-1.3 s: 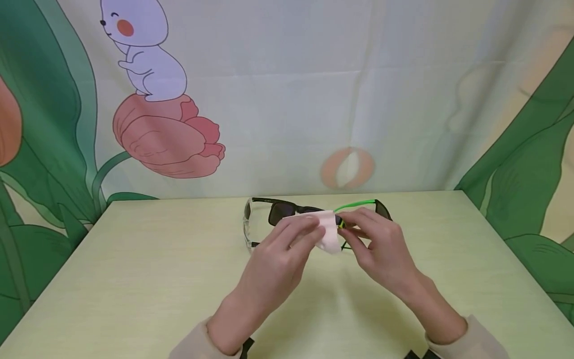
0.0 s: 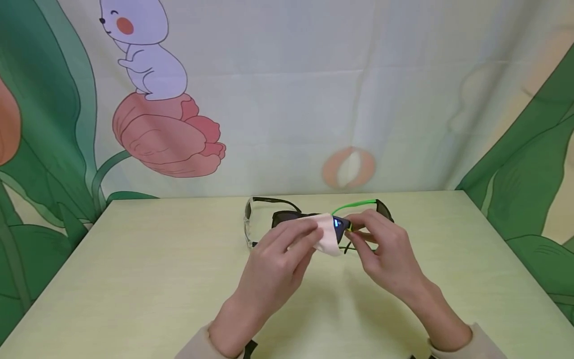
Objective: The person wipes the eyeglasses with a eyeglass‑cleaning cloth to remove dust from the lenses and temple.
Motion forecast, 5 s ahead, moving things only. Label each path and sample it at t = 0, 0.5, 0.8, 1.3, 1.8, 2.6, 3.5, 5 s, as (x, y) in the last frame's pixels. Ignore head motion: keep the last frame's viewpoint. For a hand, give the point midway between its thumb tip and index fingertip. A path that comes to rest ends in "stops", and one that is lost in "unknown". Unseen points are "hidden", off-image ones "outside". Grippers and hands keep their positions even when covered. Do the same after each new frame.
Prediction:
black sunglasses with neon yellow temples: (310, 221) (310, 224) (309, 228) (310, 223) (318, 217) (315, 218) (312, 220) (308, 234)
pale pink cleaning cloth: (324, 232) (324, 231) (332, 237) (322, 231) (304, 218) (302, 216) (293, 223) (286, 216)
left hand: (309, 232) (310, 232) (316, 239) (305, 232) (291, 220) (291, 219) (284, 225) (281, 216)
right hand: (333, 225) (330, 228) (331, 229) (333, 225) (344, 219) (340, 222) (339, 228) (337, 235)

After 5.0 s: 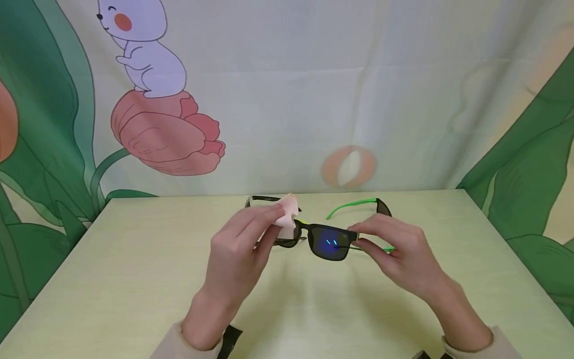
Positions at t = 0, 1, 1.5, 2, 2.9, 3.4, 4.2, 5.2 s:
black sunglasses with neon yellow temples: (308, 233) (312, 255) (308, 250) (308, 250) (310, 244) (306, 240) (295, 237) (294, 233)
pale pink cleaning cloth: (286, 214) (303, 261) (307, 257) (311, 254) (310, 249) (316, 249) (314, 238) (320, 239)
left hand: (281, 214) (296, 253) (295, 251) (295, 251) (294, 246) (300, 245) (312, 242) (308, 239)
right hand: (337, 234) (336, 231) (334, 229) (330, 232) (331, 237) (328, 236) (320, 234) (320, 230)

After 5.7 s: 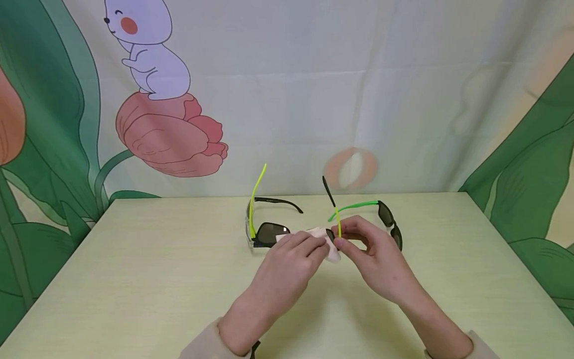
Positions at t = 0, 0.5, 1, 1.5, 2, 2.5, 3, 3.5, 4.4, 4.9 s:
black sunglasses with neon yellow temples: (295, 233) (306, 231) (311, 232) (312, 235) (312, 239) (314, 240) (313, 239) (316, 243) (323, 250) (328, 254)
pale pink cleaning cloth: (321, 241) (315, 239) (311, 234) (307, 236) (311, 247) (308, 246) (303, 239) (308, 246) (309, 261) (311, 271)
left hand: (311, 243) (305, 240) (292, 232) (288, 236) (288, 242) (287, 246) (285, 241) (285, 249) (285, 264) (288, 273)
right hand: (322, 231) (329, 229) (333, 227) (331, 229) (332, 229) (333, 228) (333, 229) (333, 227) (335, 223) (335, 222)

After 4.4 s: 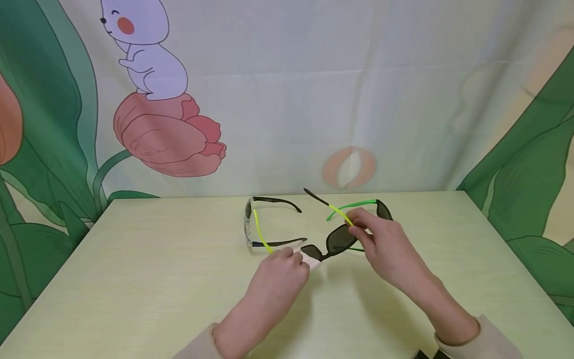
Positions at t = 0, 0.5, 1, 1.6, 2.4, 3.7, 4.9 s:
black sunglasses with neon yellow temples: (321, 249) (327, 253) (335, 249) (346, 250) (338, 238) (344, 235) (359, 236)
pale pink cleaning cloth: (308, 260) (310, 270) (321, 273) (333, 282) (334, 274) (344, 274) (307, 272)
left hand: (283, 263) (286, 273) (293, 267) (303, 271) (304, 266) (312, 269) (287, 265)
right hand: (333, 223) (334, 222) (339, 211) (341, 207) (337, 209) (329, 222) (344, 218)

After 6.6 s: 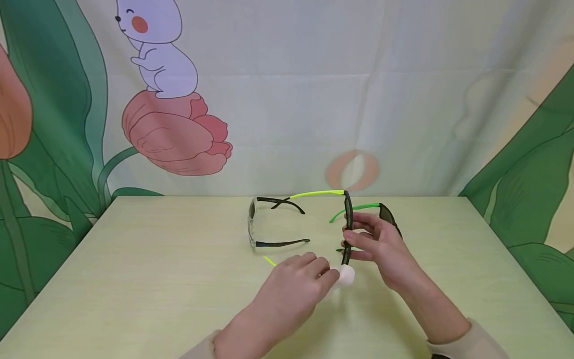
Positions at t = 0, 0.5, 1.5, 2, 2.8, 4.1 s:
black sunglasses with neon yellow temples: (348, 235) (355, 237) (368, 235) (358, 236) (349, 236) (365, 237)
pale pink cleaning cloth: (343, 276) (334, 281) (307, 275) (319, 284) (333, 279) (309, 281)
left hand: (313, 266) (304, 267) (293, 263) (301, 268) (311, 266) (295, 264)
right hand: (333, 220) (339, 221) (351, 218) (342, 219) (334, 219) (350, 219)

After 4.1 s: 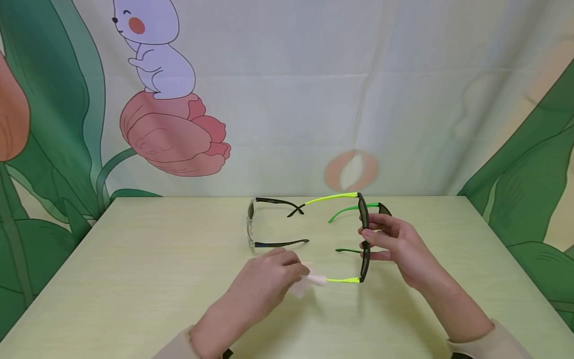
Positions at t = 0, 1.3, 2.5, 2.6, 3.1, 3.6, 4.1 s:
black sunglasses with neon yellow temples: (364, 237) (351, 245) (345, 255) (344, 255) (339, 259) (339, 263) (342, 266)
pale pink cleaning cloth: (308, 281) (325, 268) (290, 233) (290, 233) (292, 234) stops
left hand: (294, 265) (310, 253) (279, 224) (279, 225) (281, 225) (288, 225) (286, 225)
right hand: (349, 219) (337, 227) (330, 235) (329, 236) (323, 239) (319, 242) (322, 245)

